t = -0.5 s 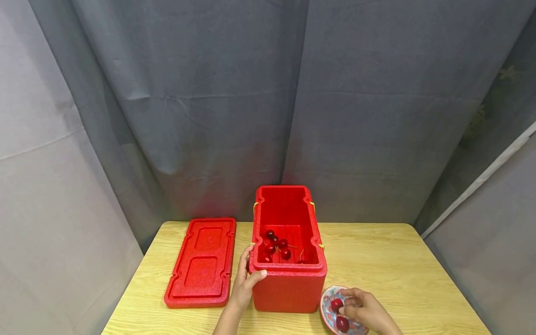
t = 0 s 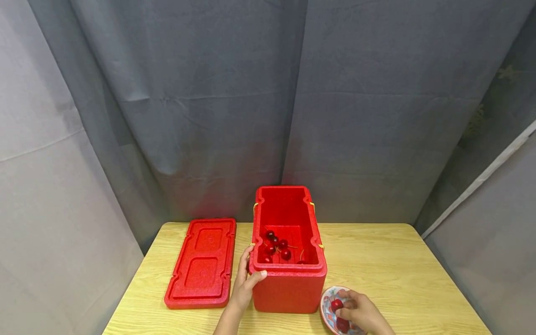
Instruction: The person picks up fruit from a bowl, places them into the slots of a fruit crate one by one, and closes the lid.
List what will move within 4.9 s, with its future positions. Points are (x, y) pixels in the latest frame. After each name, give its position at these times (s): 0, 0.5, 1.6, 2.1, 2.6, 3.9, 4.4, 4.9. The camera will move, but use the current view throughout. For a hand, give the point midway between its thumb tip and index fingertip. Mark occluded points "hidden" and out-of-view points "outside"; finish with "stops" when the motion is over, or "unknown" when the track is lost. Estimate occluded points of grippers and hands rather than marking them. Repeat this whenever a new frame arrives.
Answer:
bright red cherry: (337, 305) (331, 303) (340, 274) (331, 264) (321, 250) (295, 207) (289, 205) (286, 209)
right hand: (343, 300) (338, 300) (344, 270) (335, 260) (326, 249) (300, 207) (294, 203) (292, 206)

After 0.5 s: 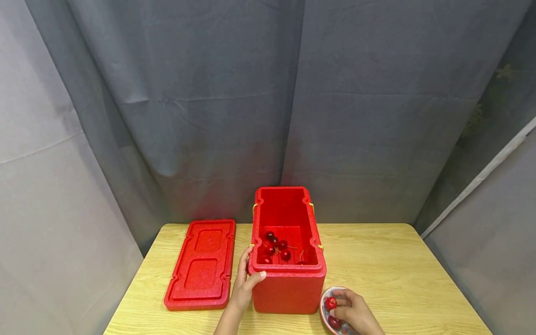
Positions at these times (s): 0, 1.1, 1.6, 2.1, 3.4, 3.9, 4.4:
bright red cherry: (331, 303) (340, 275) (331, 264) (320, 251) (294, 207) (288, 206) (285, 210)
right hand: (338, 300) (344, 270) (335, 261) (325, 249) (299, 207) (294, 204) (292, 207)

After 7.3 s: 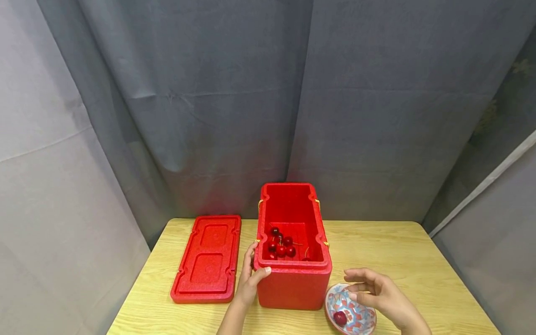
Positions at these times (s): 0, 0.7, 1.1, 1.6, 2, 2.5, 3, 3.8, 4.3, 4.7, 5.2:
dark red cherry: (340, 318) (340, 318) (340, 318) (340, 318) (340, 318) (338, 315) (338, 315) (343, 307) (349, 294) (350, 282) (345, 261)
right hand: (353, 280) (357, 296) (355, 303) (349, 304) (345, 305) (343, 307) (341, 312) (348, 305) (352, 293) (354, 281) (349, 261)

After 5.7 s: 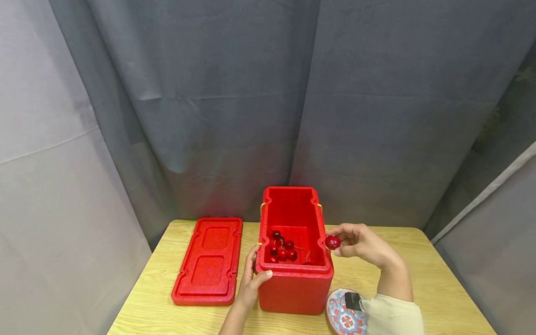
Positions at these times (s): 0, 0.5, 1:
dark red cherry: (332, 242) (315, 226) (305, 221)
right hand: (338, 242) (320, 227) (310, 220)

